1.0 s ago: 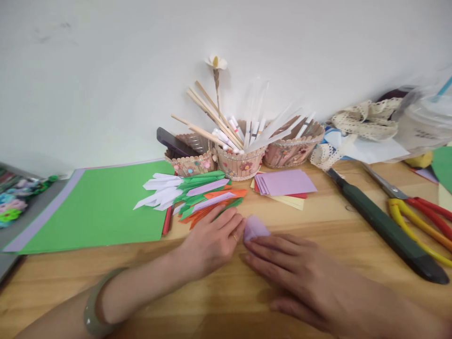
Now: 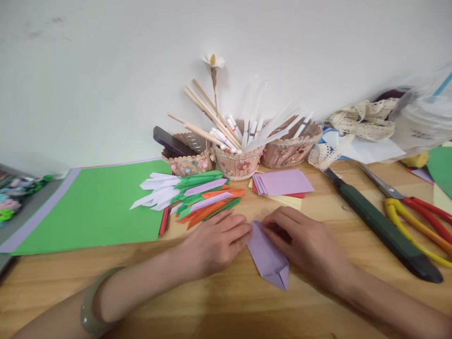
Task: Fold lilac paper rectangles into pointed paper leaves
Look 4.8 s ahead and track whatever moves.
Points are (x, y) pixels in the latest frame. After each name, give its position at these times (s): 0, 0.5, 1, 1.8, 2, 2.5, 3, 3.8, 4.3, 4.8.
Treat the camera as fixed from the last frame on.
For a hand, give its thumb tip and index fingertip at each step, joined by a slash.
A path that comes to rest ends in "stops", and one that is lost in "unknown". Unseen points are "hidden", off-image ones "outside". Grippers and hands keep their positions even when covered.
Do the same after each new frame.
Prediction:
lilac folded paper leaf: (268, 253) (267, 256) (268, 256) (268, 255) (268, 254) (268, 256) (266, 237) (256, 231) stops
left hand: (250, 236)/(253, 233) (250, 239)/(254, 233) (250, 240)/(257, 235) (252, 241)/(254, 234) (251, 241)/(255, 232) (242, 245)/(255, 235) (239, 237)/(249, 230) (245, 241)/(242, 247) (240, 238)/(241, 245) (245, 241)/(242, 246)
right hand: (267, 226)/(266, 229) (269, 241)/(264, 240) (269, 242)/(265, 242) (269, 236)/(253, 227) (271, 238)/(253, 229) (283, 238)/(259, 231) (291, 242)/(281, 240) (280, 237)/(271, 235) (278, 236)/(272, 237) (276, 229)/(272, 236)

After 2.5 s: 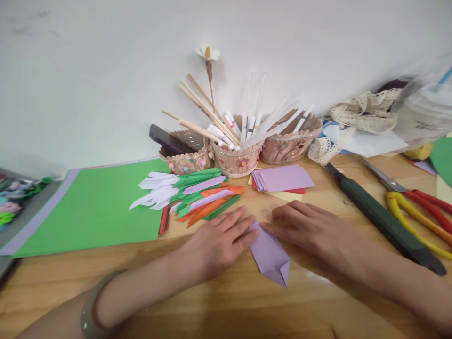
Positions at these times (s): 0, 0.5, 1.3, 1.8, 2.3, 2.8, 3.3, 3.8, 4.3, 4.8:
lilac folded paper leaf: (268, 252) (266, 233) (256, 228) (255, 226) (253, 228) (252, 228) (253, 228) stops
left hand: (243, 242)/(255, 232) (239, 234)/(249, 227) (245, 238)/(242, 244) (240, 235)/(241, 242) (246, 238)/(243, 243) (244, 238)/(242, 244) (242, 237)/(241, 243) (243, 239)/(240, 244) (239, 239)/(261, 240) (244, 240)/(260, 238)
right hand: (283, 234)/(259, 227) (292, 238)/(282, 237) (280, 234)/(271, 232) (279, 233)/(272, 234) (276, 226)/(273, 233) (274, 224)/(273, 232) (274, 224)/(274, 232) (275, 224)/(276, 231) (279, 224)/(276, 227) (266, 228)/(274, 227)

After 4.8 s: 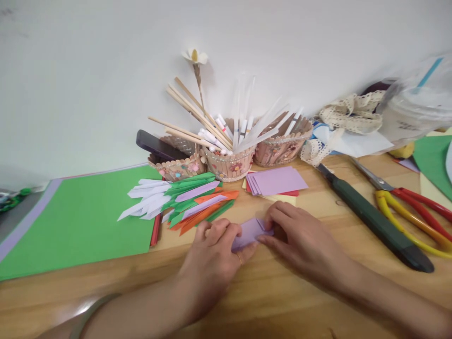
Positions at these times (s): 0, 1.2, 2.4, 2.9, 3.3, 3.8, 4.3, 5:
lilac folded paper leaf: (251, 233) (244, 251) (247, 233) (245, 234) (244, 232) (244, 229) (244, 230) (240, 231)
left hand: (239, 247)/(256, 244) (235, 242)/(240, 224) (233, 241)/(241, 231) (239, 246)/(231, 241) (238, 240)/(233, 244) (232, 234)/(232, 241) (230, 234)/(229, 240) (226, 230)/(231, 228)
right hand: (261, 233)/(269, 232) (269, 298)/(247, 287) (268, 242)/(257, 234) (267, 238)/(258, 236) (262, 229)/(261, 233) (261, 227)/(260, 234) (261, 226)/(261, 231) (260, 233)/(247, 225)

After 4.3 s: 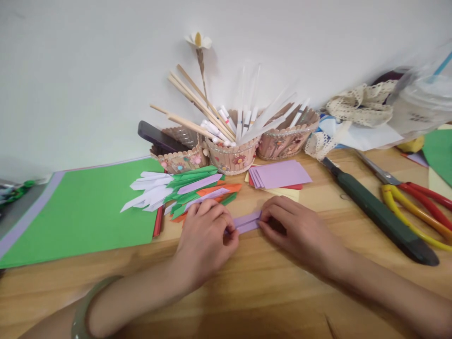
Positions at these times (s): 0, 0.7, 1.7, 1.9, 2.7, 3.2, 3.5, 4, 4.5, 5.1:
lilac folded paper leaf: (246, 222) (243, 224) (248, 222) (249, 221) (252, 219) (249, 222) (251, 236) (250, 235) (252, 237) (254, 232)
left hand: (233, 226)/(231, 232) (228, 223)/(233, 220) (240, 245)/(250, 231) (238, 244)/(249, 231) (236, 243)/(248, 231) (236, 243)/(247, 232) (248, 253)/(251, 246) (243, 239)/(242, 248) (236, 238)/(252, 232) (243, 239)/(252, 233)
right hand: (263, 218)/(263, 224) (262, 225)/(250, 218) (266, 230)/(252, 214) (266, 231)/(252, 215) (285, 229)/(267, 210) (273, 251)/(250, 215) (271, 240)/(258, 236) (262, 232)/(264, 236) (259, 223)/(266, 225) (265, 258)/(250, 225)

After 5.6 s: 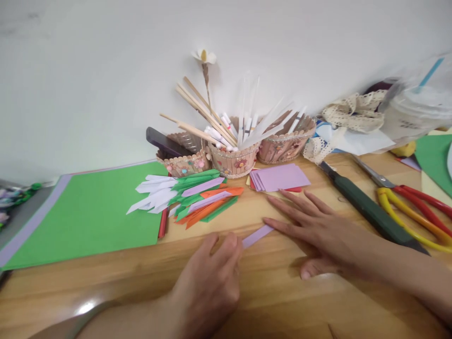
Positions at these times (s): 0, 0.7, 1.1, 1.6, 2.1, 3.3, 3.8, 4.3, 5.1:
lilac folded paper leaf: (256, 236) (252, 239) (252, 236) (250, 230) (258, 238) (204, 179) stops
lilac paper rectangle: (282, 177) (282, 177) (282, 177) (282, 177) (282, 177) (263, 224) (257, 236) stops
left hand: (238, 259)/(240, 254) (250, 246)/(246, 245) (246, 236)/(245, 242) (240, 223)/(247, 232) (244, 236)/(248, 254) (248, 243)/(251, 230) (246, 247)/(247, 256) (238, 241)/(245, 250) (235, 238)/(238, 252)
right hand: (295, 278)/(264, 221) (262, 241)/(255, 239) (266, 230)/(266, 239) (271, 229)/(270, 239) (266, 234)/(269, 242) unknown

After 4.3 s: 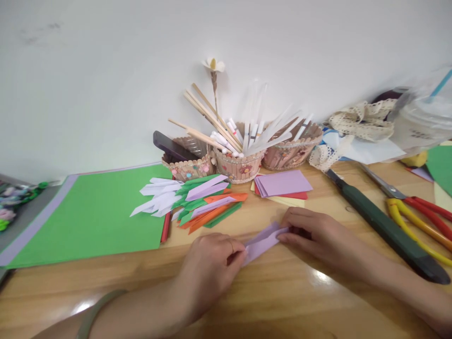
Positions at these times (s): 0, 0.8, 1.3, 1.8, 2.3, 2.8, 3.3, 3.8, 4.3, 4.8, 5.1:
left hand: (241, 249)/(248, 259) (239, 246)/(241, 260) (239, 249)/(241, 263) (239, 247)/(239, 261) (251, 259)/(264, 251) (255, 268)/(263, 250) (254, 272)/(259, 251) (244, 283)/(243, 263) (244, 284)/(243, 263) (243, 285)/(243, 263) (242, 289)/(242, 264)
right hand: (278, 230)/(288, 241) (273, 227)/(284, 234) (273, 226)/(285, 234) (273, 227)/(285, 234) (282, 225)/(287, 227) (313, 258)/(282, 235) (308, 277)/(275, 254) (336, 254)/(293, 238) (310, 273)/(268, 250) (320, 235)/(294, 226) (280, 239)/(268, 229)

